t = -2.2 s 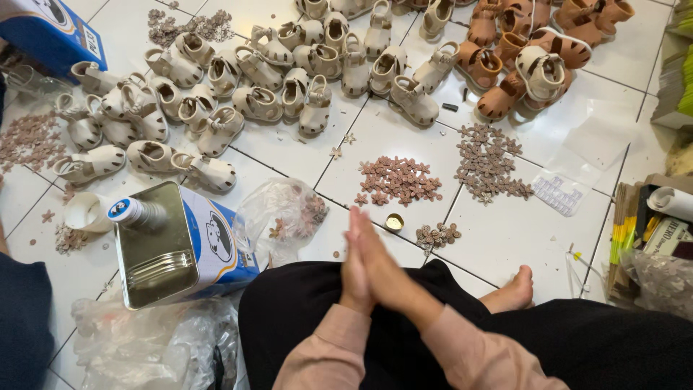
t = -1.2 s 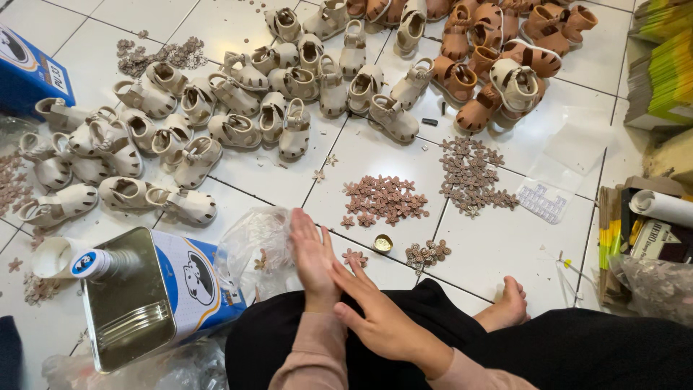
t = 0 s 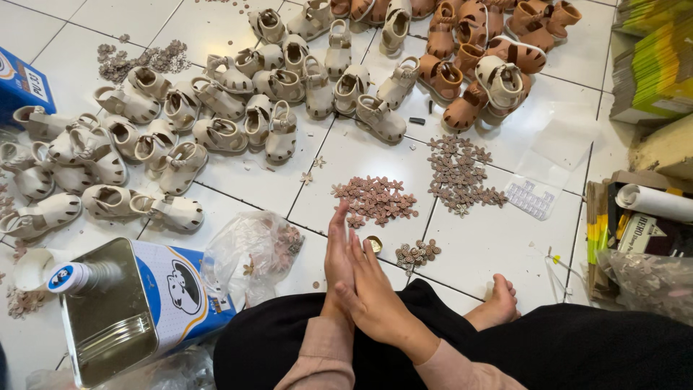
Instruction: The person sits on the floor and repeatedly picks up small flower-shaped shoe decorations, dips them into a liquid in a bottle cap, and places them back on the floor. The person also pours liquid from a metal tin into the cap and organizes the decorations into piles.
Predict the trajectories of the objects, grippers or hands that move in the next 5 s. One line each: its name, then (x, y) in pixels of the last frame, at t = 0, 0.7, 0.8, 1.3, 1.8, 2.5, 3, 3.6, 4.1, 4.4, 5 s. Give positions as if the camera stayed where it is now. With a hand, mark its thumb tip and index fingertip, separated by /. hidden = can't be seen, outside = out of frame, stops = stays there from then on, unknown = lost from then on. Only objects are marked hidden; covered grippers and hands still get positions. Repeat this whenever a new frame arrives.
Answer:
pile of pink flower decorations: (375, 200) (360, 208) (365, 207) (363, 205) (371, 204) (371, 204) (372, 213) (380, 204) stops
left hand: (329, 223)/(343, 202) (307, 231)/(321, 216) (306, 232)/(320, 218) (310, 236)/(323, 224) (309, 232)/(321, 222) (316, 233)/(324, 224) (286, 243)/(288, 231) (251, 248)/(254, 236) (255, 247)/(257, 236) (256, 248)/(257, 239) (260, 251)/(259, 243)
right hand: (338, 285)/(351, 241) (364, 190)/(369, 163) (373, 172)/(380, 149) (362, 181)/(365, 155) (435, 201)/(430, 183) (446, 229)/(436, 196) (339, 197)/(341, 168) (320, 206)/(313, 178) (323, 208)/(312, 181) (325, 202)/(320, 171) (317, 184)/(313, 158)

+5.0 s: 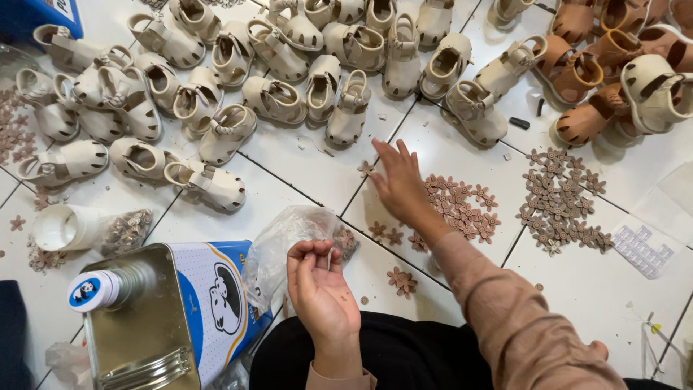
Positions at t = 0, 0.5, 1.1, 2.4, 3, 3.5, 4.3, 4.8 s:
pile of pink flower decorations: (449, 208) (452, 211) (444, 215) (449, 211) (431, 209) (434, 210) (425, 213) (426, 212)
small gold bottle cap: (440, 267) (440, 267) (440, 267) (440, 267) (447, 263) (402, 308) stops
left hand: (308, 254)/(309, 245) (315, 253)/(318, 245) (318, 247)/(327, 239) (309, 246)/(329, 260) (306, 245)/(326, 259) (295, 246)/(315, 260) (302, 243)/(319, 263) (304, 243)/(322, 262)
right hand: (372, 172)/(373, 141) (370, 169)/(383, 132) (393, 149)/(404, 114) (376, 226)/(355, 205) (449, 196)/(445, 172) (474, 171)/(483, 141) (436, 157)/(452, 122) (448, 179)/(457, 150)

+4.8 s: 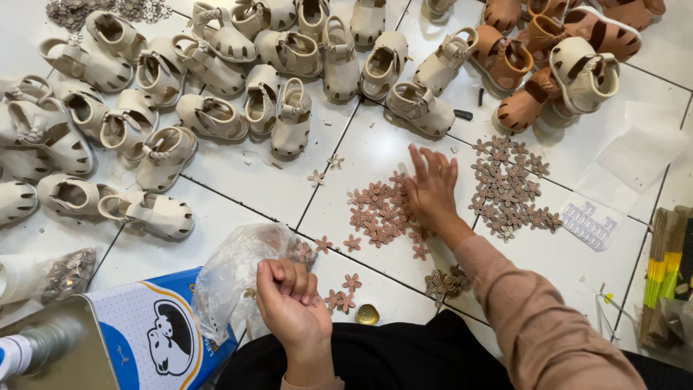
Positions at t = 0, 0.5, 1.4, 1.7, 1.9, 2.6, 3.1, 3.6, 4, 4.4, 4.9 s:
pile of pink flower decorations: (387, 211) (402, 207) (400, 208) (389, 207) (375, 211) (366, 214) stops
left hand: (259, 263)/(279, 280) (239, 277)/(261, 281) (240, 274)/(255, 269) (249, 266)/(267, 264) (248, 266)/(264, 264) (263, 259)/(279, 260) stops
right hand: (405, 176)/(410, 146) (356, 185)/(356, 154) (318, 202)/(311, 174) (416, 189)/(435, 166) (385, 210)/(400, 183) (406, 172)/(408, 163) (385, 191)/(384, 182) (411, 187)/(393, 177) (405, 198)/(402, 189) (407, 215)/(403, 208) (405, 237)/(399, 229)

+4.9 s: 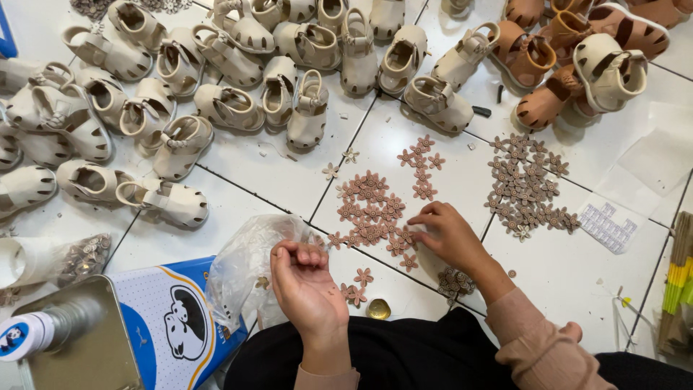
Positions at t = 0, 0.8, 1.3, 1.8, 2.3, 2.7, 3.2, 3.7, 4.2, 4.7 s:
pile of pink flower decorations: (378, 210) (381, 206) (383, 203) (383, 200) (387, 198) (388, 195) (391, 194) (390, 193) (395, 189) (397, 189)
left hand: (278, 250)/(293, 251) (276, 250)/(291, 252) (284, 248)/(299, 249) (290, 245)/(303, 245) stops
right hand: (416, 235)/(410, 226) (412, 241)/(414, 236) (444, 235)/(432, 212) (405, 210)/(403, 195) (420, 212)/(421, 206) (437, 187)/(438, 181) (449, 181)/(454, 178) (422, 197)/(418, 191) (407, 230)/(420, 194) (392, 228)/(397, 196)

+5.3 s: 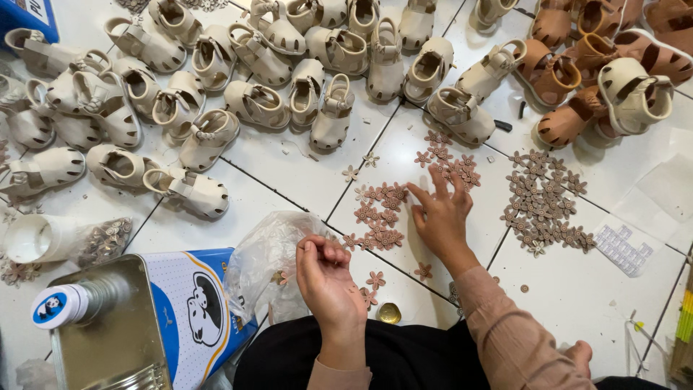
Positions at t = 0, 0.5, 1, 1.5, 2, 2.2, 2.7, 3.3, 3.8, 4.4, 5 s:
pile of pink flower decorations: (409, 195) (413, 193) (418, 191) (433, 188) (428, 186) (428, 186) (432, 190) stops
right hand: (417, 208)/(413, 193) (422, 198)/(427, 186) (407, 204)/(398, 192) (388, 218)/(376, 212) (397, 222)/(396, 214) (410, 219)/(407, 210) (423, 277)/(423, 266) (400, 245)/(403, 236) (421, 243)/(424, 237) (395, 251)/(402, 234) (391, 251)/(394, 237)

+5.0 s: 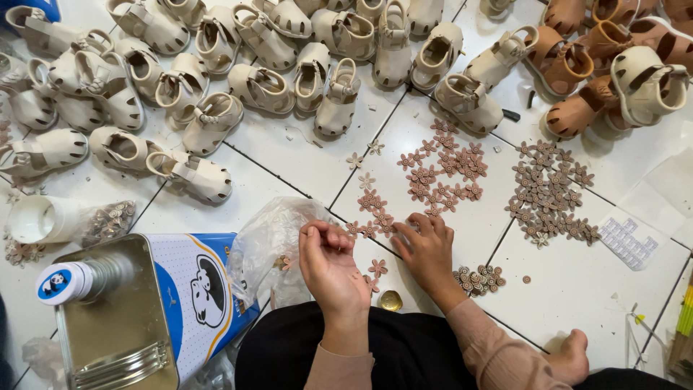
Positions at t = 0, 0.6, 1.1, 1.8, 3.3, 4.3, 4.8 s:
pile of pink flower decorations: (437, 179) (439, 179) (441, 177) (443, 175) (445, 177) (434, 153) (421, 148)
left hand: (309, 230)/(324, 231) (310, 229)/(323, 230) (309, 230)/(322, 231) (307, 231)/(322, 232) (290, 234)/(305, 235) (293, 236)/(308, 237) (296, 236)/(311, 239)
right hand: (393, 240)/(397, 227) (403, 245)/(405, 237) (415, 239)/(417, 227) (398, 232)/(399, 218) (378, 241)/(364, 225) (382, 205)/(390, 172) (428, 164)/(449, 136)

